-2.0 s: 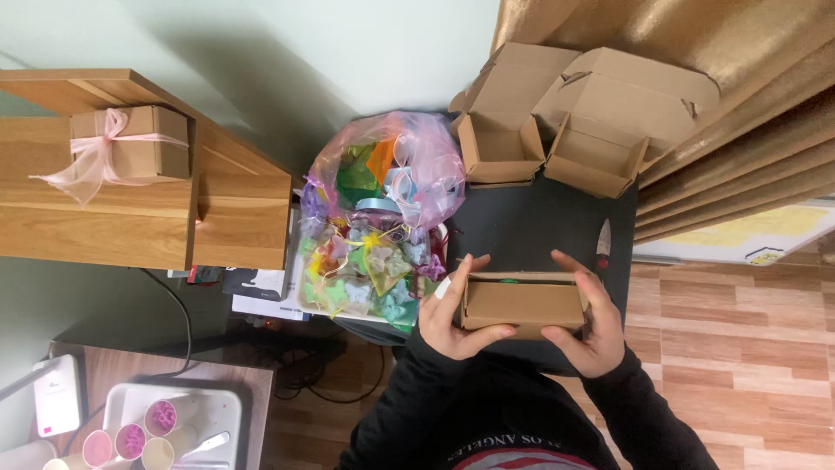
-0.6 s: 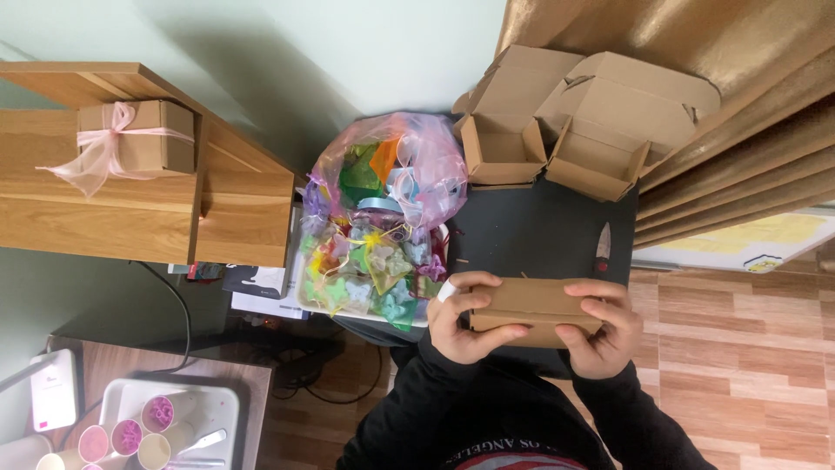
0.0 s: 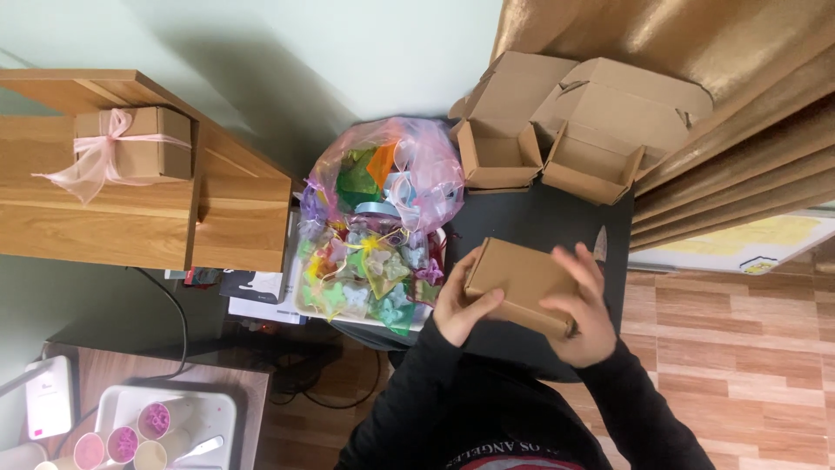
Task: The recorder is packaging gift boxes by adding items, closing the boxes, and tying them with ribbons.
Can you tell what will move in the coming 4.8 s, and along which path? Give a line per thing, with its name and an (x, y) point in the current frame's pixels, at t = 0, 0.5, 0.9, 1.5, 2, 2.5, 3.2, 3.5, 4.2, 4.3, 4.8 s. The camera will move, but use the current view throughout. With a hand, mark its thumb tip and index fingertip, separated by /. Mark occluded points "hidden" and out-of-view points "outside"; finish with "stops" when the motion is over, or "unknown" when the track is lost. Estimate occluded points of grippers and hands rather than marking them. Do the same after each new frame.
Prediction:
small brown cardboard box: (523, 286) (517, 285) (513, 275) (502, 268) stops
light blue satin ribbon: (376, 209) (376, 209) (376, 209) (365, 211) (349, 205) (327, 176) (507, 227) (499, 254) (524, 285) (538, 273) (596, 284)
left hand: (499, 295)/(483, 250) (491, 282)/(482, 266) (503, 294)/(479, 272) (404, 246)/(388, 228) (382, 240)/(370, 223) (400, 234)/(398, 212) (355, 233)/(355, 228) (341, 219)/(342, 217) (477, 298)/(474, 288) (443, 303)/(440, 301) (425, 274)/(426, 270)
right hand: (535, 317)/(545, 301) (528, 284)/(537, 270) (523, 274)/(551, 257) (461, 255)/(465, 236) (389, 230)/(393, 225) (386, 225)/(376, 213) (754, 253)/(761, 246) (728, 275)/(734, 254) (584, 281)/(579, 284) (649, 259)/(648, 274) (662, 253)/(656, 252)

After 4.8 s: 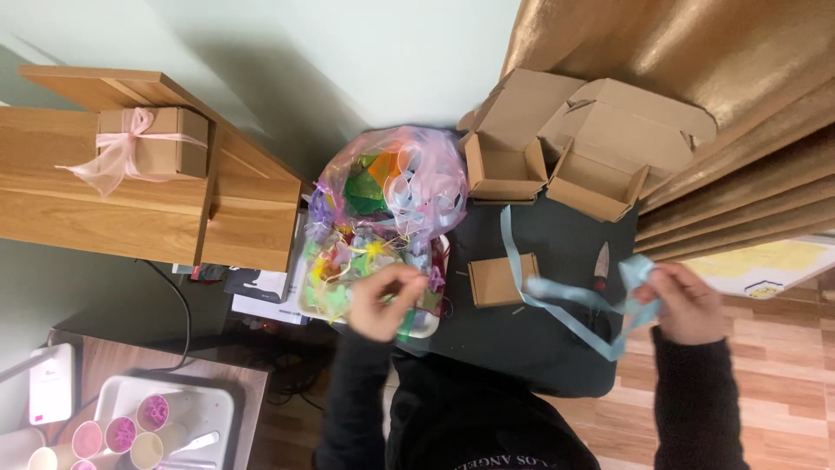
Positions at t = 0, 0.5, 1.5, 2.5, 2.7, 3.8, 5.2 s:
small brown cardboard box: (504, 279) (506, 277) (491, 304) (558, 282) (561, 289) (531, 272) (523, 280)
light blue satin ribbon: (594, 303) (595, 275) (555, 288) (541, 341) (537, 340) (560, 299) (600, 285)
left hand: (422, 284)/(424, 280) (498, 311)/(495, 247) (486, 317)/(484, 287) (562, 300)/(525, 265) (562, 305)/(532, 274) (508, 266)/(525, 270) (483, 260)/(482, 247)
right hand: (663, 274)/(657, 273) (672, 289)/(678, 283) (563, 285)/(558, 279) (575, 286)/(578, 280) (560, 284)/(558, 276) (574, 298)/(572, 286) (737, 302)/(709, 285)

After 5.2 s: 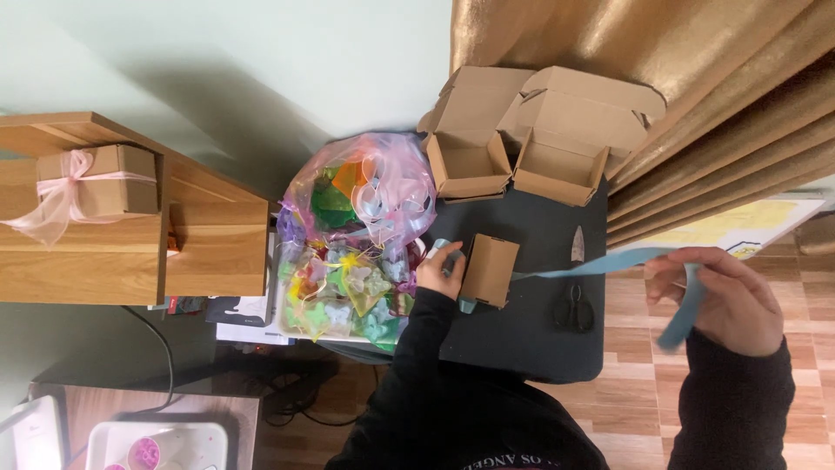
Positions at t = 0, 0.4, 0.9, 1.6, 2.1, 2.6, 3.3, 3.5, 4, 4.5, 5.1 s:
light blue satin ribbon: (574, 270) (555, 267) (557, 269) (532, 235) (514, 264) (520, 251) (504, 258) (513, 244) (494, 258) (488, 265) (496, 273)
left hand: (461, 257)/(459, 244) (441, 251)/(442, 236) (443, 254)/(448, 241) (535, 248)/(552, 193) (491, 264)/(489, 244) (502, 283)/(513, 272) (486, 272)/(485, 272) (486, 271)/(488, 277) (430, 239)/(436, 242) (324, 254)/(330, 250) (462, 265)/(468, 247)
right hand: (704, 273)/(676, 260) (682, 278)/(677, 252) (653, 242)/(643, 240) (499, 291)/(509, 302) (509, 245)/(494, 278) (512, 270)/(500, 263) (511, 283)/(492, 274) (508, 275)/(493, 269) (547, 257)/(532, 269) (613, 240)/(598, 253) (528, 283)/(528, 257)

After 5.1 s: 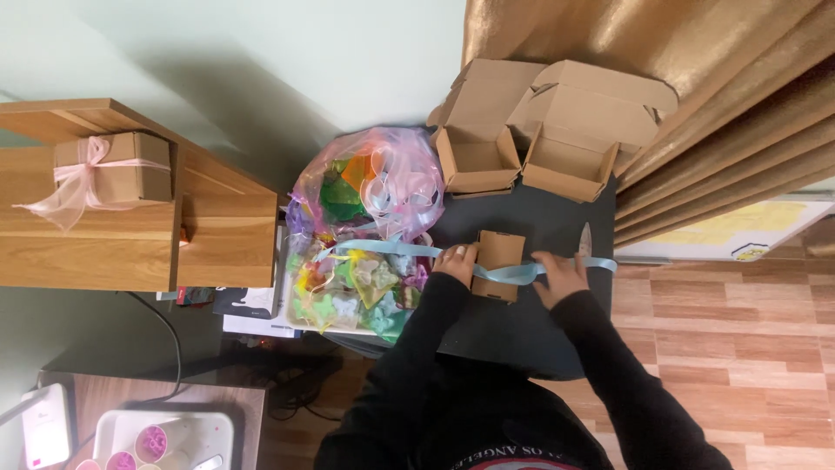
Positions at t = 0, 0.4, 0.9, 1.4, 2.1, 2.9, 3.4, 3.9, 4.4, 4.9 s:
small brown cardboard box: (498, 266) (498, 266) (498, 266) (498, 266) (498, 266) (498, 266) (496, 279) (487, 284) (503, 289) (497, 297)
light blue satin ribbon: (502, 273) (505, 276) (499, 267) (499, 270) (501, 270) (499, 276) (500, 282) (494, 288) (513, 288) (508, 283)
left hand: (468, 264)/(474, 246) (474, 274)/(463, 267) (444, 249)/(439, 255) (440, 259)/(432, 252) (461, 300)/(457, 310) (520, 331)/(523, 320) (526, 335)/(507, 308) (480, 296)/(469, 288) (464, 282)/(467, 269) (466, 293)/(462, 276)
right hand: (535, 283)/(535, 257) (534, 282)/(534, 255) (556, 277)/(555, 275) (556, 274)/(558, 273) (572, 252)/(567, 261) (506, 212)/(501, 215) (502, 210)/(496, 216) (529, 216)/(522, 222) (546, 253)/(538, 258) (564, 270)/(565, 269)

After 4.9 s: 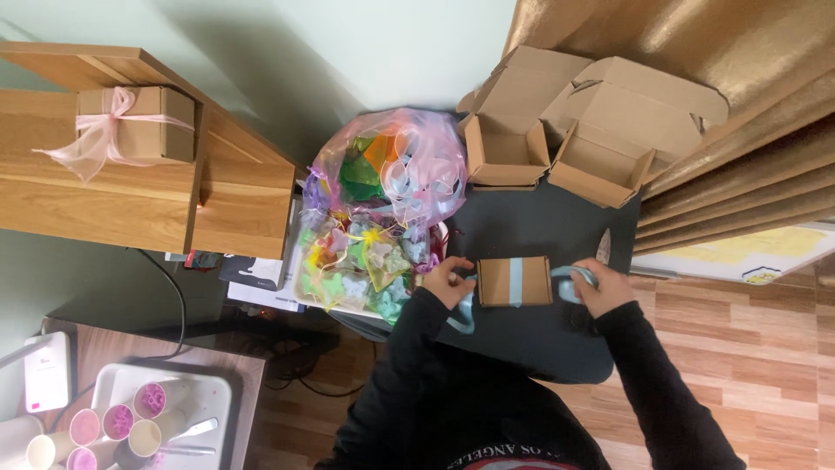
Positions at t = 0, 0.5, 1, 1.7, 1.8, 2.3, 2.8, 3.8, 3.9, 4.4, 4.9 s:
light blue satin ribbon: (515, 281) (518, 282) (525, 273) (513, 277) (510, 273) (516, 275) (541, 280) (528, 273) (531, 274) (543, 294) (522, 285)
left hand: (472, 286)/(469, 269) (481, 284)/(481, 266) (517, 295)/(516, 266) (498, 233)/(489, 203) (469, 236)/(464, 215) (493, 278)/(493, 262) (523, 271)/(528, 275) (510, 286)/(496, 253) (511, 285)/(505, 259) (502, 276)/(497, 267) (500, 288)/(506, 272)
right hand: (574, 273)/(575, 272) (580, 300)/(557, 302) (542, 242)/(536, 247) (510, 262)/(500, 262) (515, 249)/(500, 259) (535, 253)/(529, 225) (509, 284)/(505, 260) (503, 262)/(494, 274) (499, 268)/(490, 274) (498, 289)/(486, 276) (508, 280)/(497, 256)

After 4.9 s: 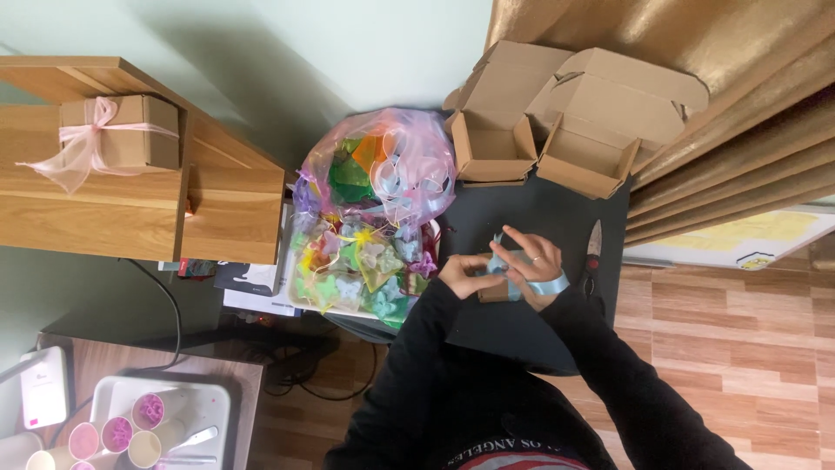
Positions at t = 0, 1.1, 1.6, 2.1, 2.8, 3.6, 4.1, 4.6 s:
small brown cardboard box: (506, 282) (506, 282) (506, 282) (506, 282) (506, 282) (506, 282) (506, 271) (506, 265)
left hand: (496, 281)/(501, 265) (469, 256)/(461, 257) (491, 283)/(476, 281) (480, 268)/(471, 269) (484, 276)/(451, 228) (483, 264)/(479, 265) (491, 262)/(499, 274) (472, 258)/(477, 266)
right hand: (503, 272)/(491, 248) (542, 263)/(536, 258) (555, 261)/(555, 272) (579, 256)/(580, 260) (538, 275)/(545, 257) (539, 271)/(543, 273) (540, 253)/(544, 270) (542, 266)/(549, 283)

